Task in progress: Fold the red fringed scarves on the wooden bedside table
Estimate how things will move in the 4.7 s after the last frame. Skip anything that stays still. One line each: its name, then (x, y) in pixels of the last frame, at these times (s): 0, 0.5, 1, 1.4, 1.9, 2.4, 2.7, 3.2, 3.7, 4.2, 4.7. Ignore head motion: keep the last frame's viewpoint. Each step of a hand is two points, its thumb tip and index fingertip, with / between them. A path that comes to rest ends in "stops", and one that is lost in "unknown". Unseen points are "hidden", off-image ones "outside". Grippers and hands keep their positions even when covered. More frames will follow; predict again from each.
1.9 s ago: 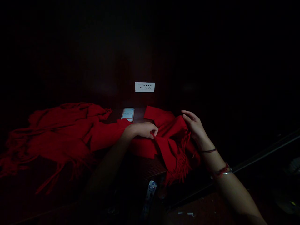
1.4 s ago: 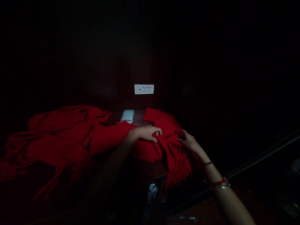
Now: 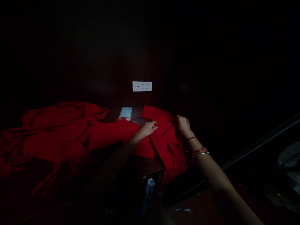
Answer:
red fringed scarf: (144, 145) (143, 144) (141, 145) (142, 145) (143, 143) (144, 143) (144, 143) (144, 142) (145, 142) (146, 143) (144, 136)
left hand: (157, 127)/(157, 126) (149, 128)/(149, 131) (154, 129)/(152, 131) (157, 126)/(156, 123) (153, 130)/(156, 131) (157, 129)/(157, 127) (153, 132)/(156, 125) (156, 128)/(155, 127) (154, 127)/(155, 127) (151, 126)/(152, 125) (164, 152)/(163, 138)
right hand: (178, 120)/(175, 121) (176, 142)/(177, 133) (179, 140)/(181, 130) (184, 143)/(183, 134) (170, 144)/(165, 144) (173, 147)/(169, 136) (190, 135)/(188, 133) (188, 132)/(189, 134) (193, 136)/(188, 136) (185, 133)/(184, 131) (169, 148)/(171, 138)

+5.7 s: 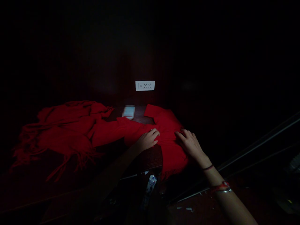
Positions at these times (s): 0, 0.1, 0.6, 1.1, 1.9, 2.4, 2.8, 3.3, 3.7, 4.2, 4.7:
left hand: (157, 141)/(160, 136) (156, 138)/(159, 136) (159, 144)/(159, 144) (157, 140)/(162, 137) (161, 144)/(164, 143) (164, 138)/(163, 138) (157, 130)/(159, 129) (164, 133)/(164, 129) (163, 135)/(168, 132) (164, 135)/(167, 132) (166, 137)/(170, 137)
right hand: (179, 140)/(175, 133) (180, 137)/(177, 132) (179, 141)/(177, 138) (193, 146)/(186, 143) (183, 156)/(182, 152) (187, 133)/(185, 132) (173, 138)/(175, 132) (168, 138)/(171, 127) (173, 138)/(170, 132) (176, 139)/(176, 137) (179, 147)/(175, 143)

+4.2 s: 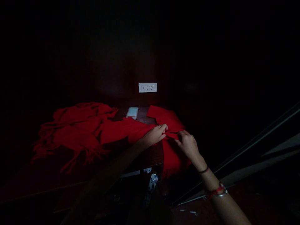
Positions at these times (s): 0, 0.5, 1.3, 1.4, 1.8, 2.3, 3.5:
left hand: (165, 134)/(167, 132) (166, 136)/(171, 136) (168, 136)/(169, 136) (168, 136)/(169, 136) (168, 136)/(169, 137) (171, 138)/(169, 138) (147, 144)/(156, 138)
right hand: (176, 138)/(177, 136) (178, 146)/(175, 142) (175, 144)/(176, 139) (176, 143)/(176, 139) (180, 140)/(178, 141) (174, 143)/(178, 137) (183, 152)/(176, 153)

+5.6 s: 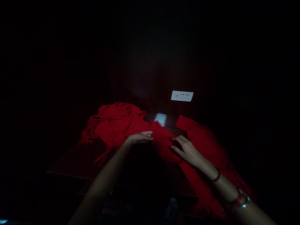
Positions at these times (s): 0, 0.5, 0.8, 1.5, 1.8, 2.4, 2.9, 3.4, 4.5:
red fringed scarf: (163, 142) (165, 145) (165, 145) (163, 145) (160, 142) (164, 147) (165, 148) (166, 149) (168, 148)
left hand: (154, 140)/(157, 136) (152, 137)/(149, 138) (154, 131)/(153, 134) (148, 134)/(145, 129) (147, 137)/(144, 129) (151, 133)/(150, 126) (148, 135)/(142, 126) (151, 132)/(150, 126) (158, 125)/(160, 126)
right hand: (172, 146)/(170, 140) (179, 162)/(174, 160) (174, 162)/(171, 157) (166, 158)/(168, 143) (155, 150)/(156, 136) (166, 135)/(167, 132) (162, 137)/(163, 129) (164, 133)/(164, 129) (189, 152)/(184, 142)

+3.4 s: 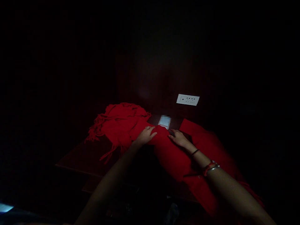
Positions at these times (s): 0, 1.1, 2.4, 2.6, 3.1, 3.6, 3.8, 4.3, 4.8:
red fringed scarf: (170, 152) (172, 151) (178, 152) (178, 151) (178, 158) (178, 154) (179, 154) (171, 153) (175, 156)
left hand: (156, 133)/(154, 127) (163, 127)/(164, 129) (162, 138)/(162, 135) (160, 145)/(161, 132) (164, 132)/(165, 132) (165, 128)/(164, 126) (164, 127)/(163, 126) (150, 140)/(148, 132) (155, 151)/(156, 145)
right hand: (168, 136)/(169, 131) (194, 157)/(189, 147) (198, 161)/(194, 155) (200, 160)/(196, 154) (201, 157)/(198, 155) (198, 158)/(195, 149) (198, 154)/(194, 145) (171, 155)/(177, 144) (182, 159)/(185, 147)

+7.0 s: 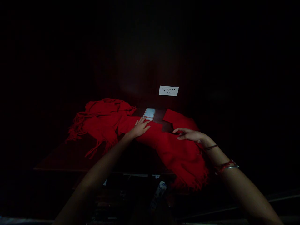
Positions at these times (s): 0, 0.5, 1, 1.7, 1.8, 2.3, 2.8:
left hand: (151, 128)/(150, 122) (157, 153)/(161, 138) (156, 153)/(156, 135) stops
right hand: (178, 138)/(173, 133) (169, 137)/(167, 131) unknown

